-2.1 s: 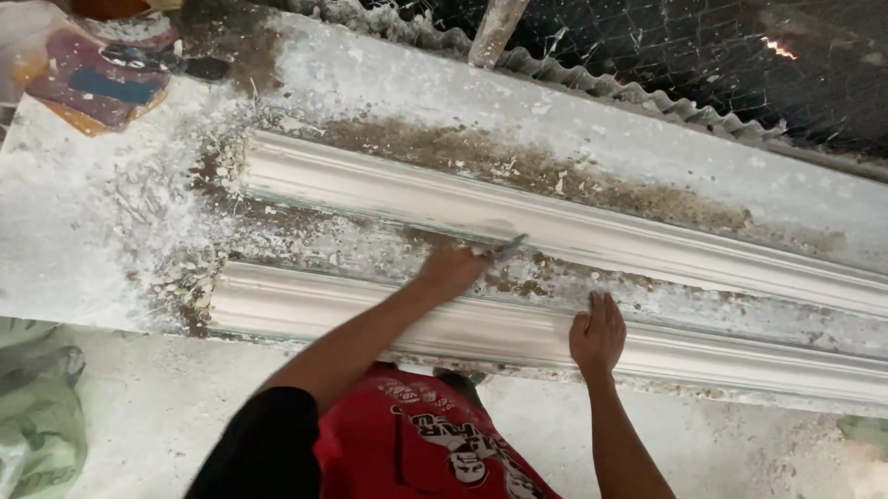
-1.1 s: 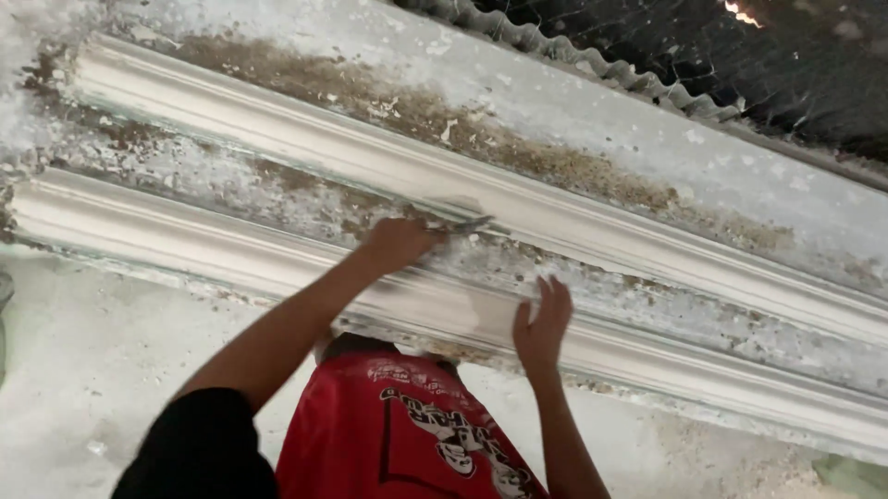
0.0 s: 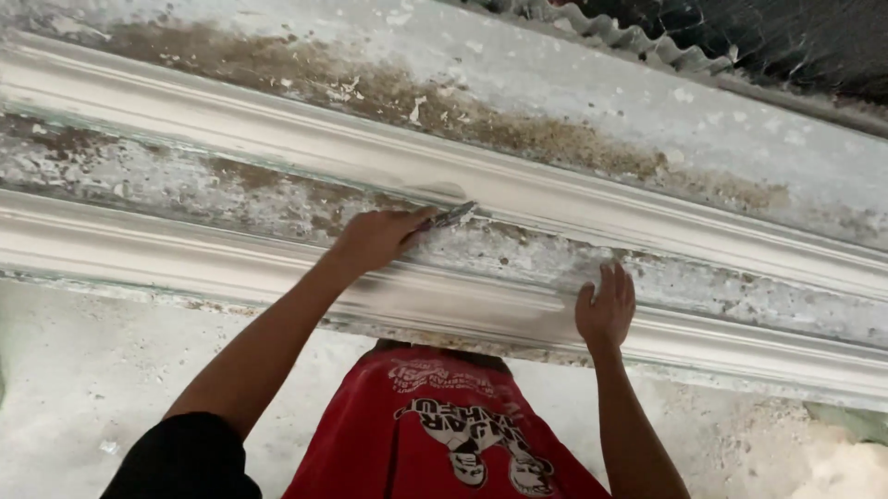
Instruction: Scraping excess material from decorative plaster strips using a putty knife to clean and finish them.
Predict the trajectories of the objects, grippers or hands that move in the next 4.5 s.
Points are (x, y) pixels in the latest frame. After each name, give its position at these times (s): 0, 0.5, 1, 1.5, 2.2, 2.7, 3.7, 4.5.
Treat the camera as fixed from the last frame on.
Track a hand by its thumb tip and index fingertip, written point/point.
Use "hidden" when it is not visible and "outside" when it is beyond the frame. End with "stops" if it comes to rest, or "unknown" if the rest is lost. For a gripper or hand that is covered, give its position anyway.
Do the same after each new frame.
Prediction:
putty knife with purple handle: (438, 220) (462, 217) (598, 248) (539, 256) (638, 255) (534, 222) (757, 267) (826, 298)
left hand: (421, 238)/(436, 215) (447, 230)/(442, 213) (585, 255)/(578, 244) (524, 263)/(520, 248) (617, 271)/(614, 260) (528, 240)/(515, 226) (754, 282)/(733, 276) (824, 315)/(802, 301)
right hand: (591, 283)/(604, 264) (590, 289)/(607, 269) (676, 314)/(693, 291) (684, 315)/(699, 292) (689, 308)/(701, 287) (694, 304)/(709, 284) (844, 320)/(848, 303) outside

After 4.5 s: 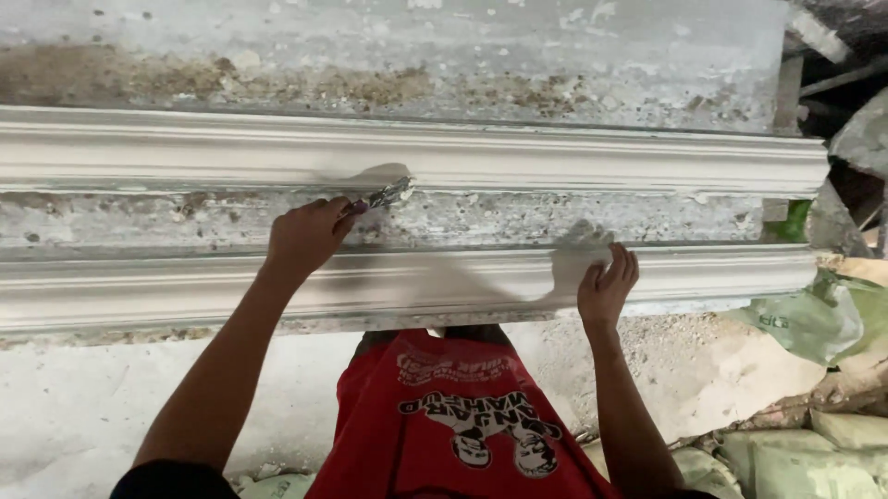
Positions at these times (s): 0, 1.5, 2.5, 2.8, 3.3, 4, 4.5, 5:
putty knife with purple handle: (373, 201) (752, 248) (853, 205) (785, 150) (794, 162) (827, 283) (493, 424) outside
left hand: (359, 221)/(351, 207) (740, 268)/(729, 263) (849, 207)/(836, 208) (768, 165)/(771, 152) (792, 165)/(787, 166) (794, 306)/(802, 276) (511, 432)/(497, 434) outside
right hand: (600, 265)/(610, 247) (789, 280)/(806, 260) (801, 291)/(804, 283) (816, 292)/(816, 284) (822, 280)/(823, 270) (808, 280)/(811, 276) (623, 286)/(619, 281) outside

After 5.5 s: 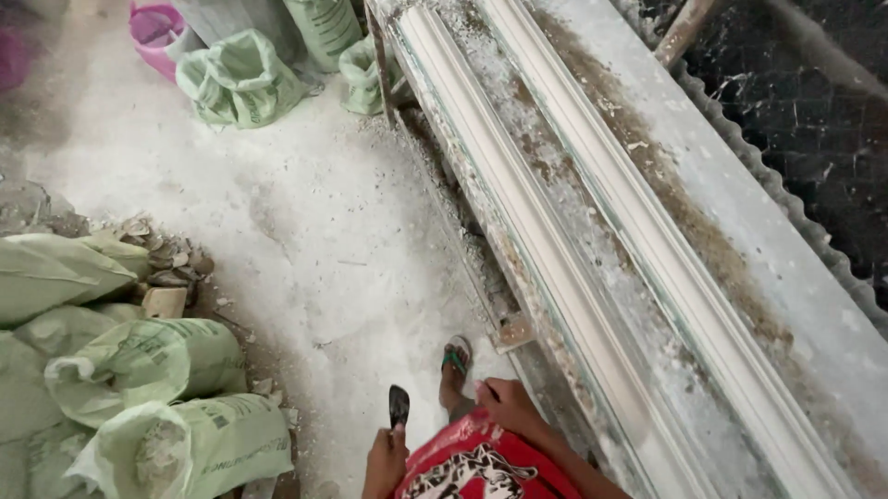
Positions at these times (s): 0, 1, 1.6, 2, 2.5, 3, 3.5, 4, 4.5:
putty knife with purple handle: (398, 420) (354, 46) (423, 45) (432, 38) (437, 44) (446, 52) (445, 55) (442, 45) (437, 45)
left hand: (396, 426)/(395, 439) (351, 46)/(354, 54) (405, 27)/(411, 44) (418, 32)/(427, 23) (419, 42)/(429, 37) (433, 49)/(434, 46) (432, 48)/(435, 47) (428, 40)/(434, 38) (426, 42)/(427, 43)
right hand: (480, 385)/(485, 396) (415, 72)/(420, 75) (420, 55)/(431, 47) (432, 53)/(441, 48) (434, 47)/(442, 47) (445, 57)/(451, 57) (446, 59)/(452, 58) (441, 46)/(447, 45) (438, 46)/(443, 43)

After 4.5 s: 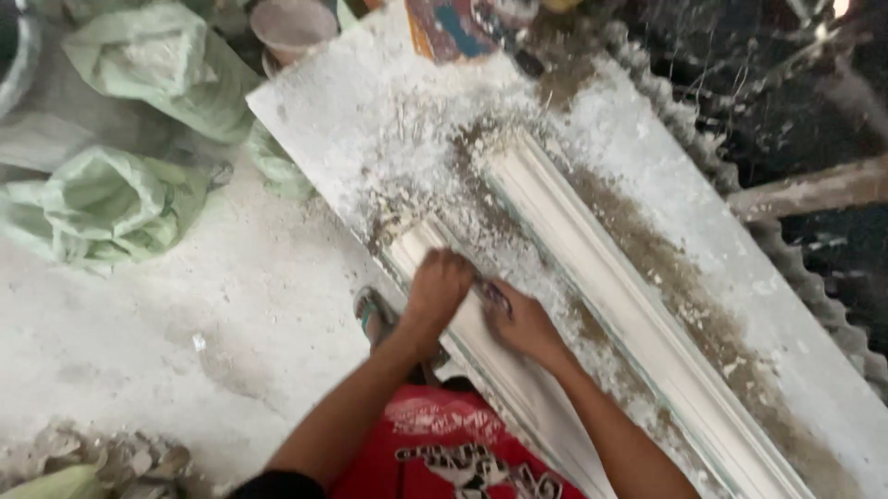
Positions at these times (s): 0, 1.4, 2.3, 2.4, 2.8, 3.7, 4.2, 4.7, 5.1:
putty knife with purple handle: (484, 286) (453, 270) (465, 201) (474, 213) (492, 230) (512, 250) (519, 261) (518, 259) (540, 287)
left hand: (461, 274)/(460, 270) (450, 280)/(455, 282) (451, 196)/(476, 199) (462, 208)/(475, 208) (483, 231)/(497, 224) (512, 256)/(532, 249) (520, 266)/(535, 262) (508, 255)/(533, 271) (532, 285)/(552, 293)
right hand: (494, 304)/(490, 274) (430, 355)/(451, 300) (580, 407)/(626, 453) (578, 406)/(627, 451) (582, 407)/(633, 447) (591, 405)/(640, 444) (588, 406)/(639, 443) (597, 411)/(652, 432) (606, 433)/(640, 434)

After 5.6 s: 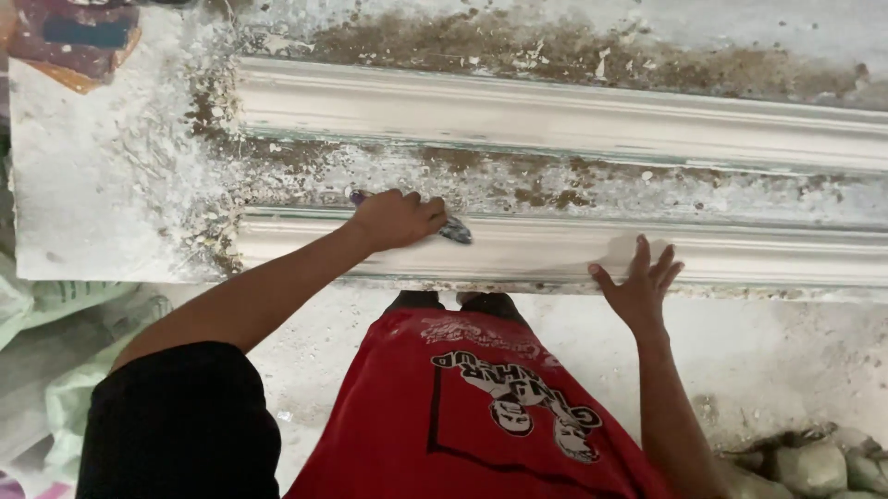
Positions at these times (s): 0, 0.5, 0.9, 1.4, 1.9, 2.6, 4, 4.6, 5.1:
putty knife with purple handle: (423, 220) (422, 220) (361, 215) (419, 222) (499, 226) (552, 223) (601, 224) (613, 224) (615, 224)
left hand: (410, 229)/(429, 216) (418, 225)/(425, 208) (361, 222)/(384, 210) (421, 228)/(427, 216) (500, 230)/(497, 225) (560, 226)/(562, 205) (598, 232)/(598, 218) (619, 230)/(616, 218) (620, 228)/(611, 219)
right hand: (590, 273)/(642, 239) (586, 268)/(649, 238) (588, 266)/(653, 238) (587, 265)/(649, 236) (586, 267)/(648, 237) (592, 271)/(650, 239) (720, 268)/(790, 249) (715, 266)/(780, 244) (719, 263)/(775, 235)

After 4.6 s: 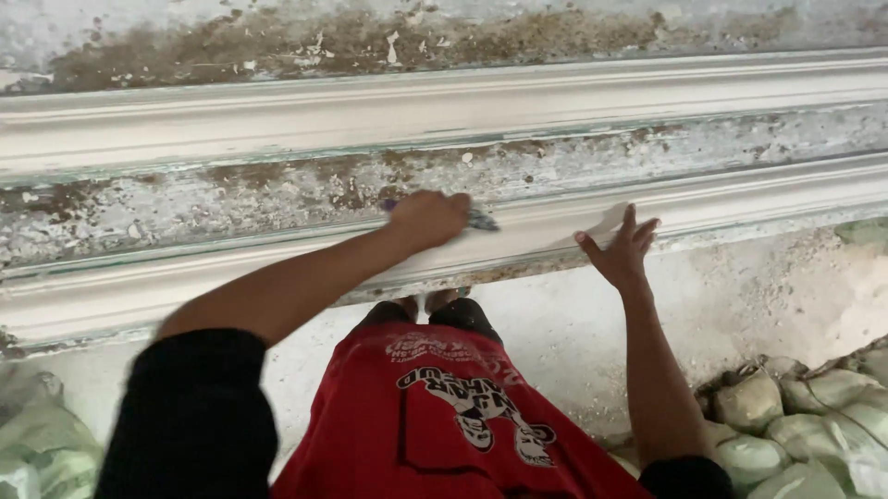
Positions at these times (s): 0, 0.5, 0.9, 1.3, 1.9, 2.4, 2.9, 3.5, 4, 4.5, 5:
putty knife with purple handle: (452, 216) (459, 216) (501, 210) (581, 190) (543, 211) (578, 200) (544, 205) (688, 191) (734, 176) (702, 203) (776, 184)
left hand: (457, 221)/(456, 210) (464, 218)/(457, 211) (511, 215)/(509, 200) (587, 195)/(580, 186) (540, 217)/(547, 203) (575, 210)/(575, 203) (545, 210)/(549, 200) (690, 194)/(688, 189) (740, 184)/(732, 181) (704, 208)/(705, 194) (783, 184)/(776, 173)
right hand: (578, 238)/(637, 206) (579, 235)/(628, 197) (597, 239)/(620, 196) (710, 214)/(731, 183) (718, 222)/(754, 187) (709, 230)/(749, 188) (713, 223)/(751, 181) (750, 224)/(807, 181) (847, 216)/outside (838, 214)/(886, 186) (849, 218)/outside

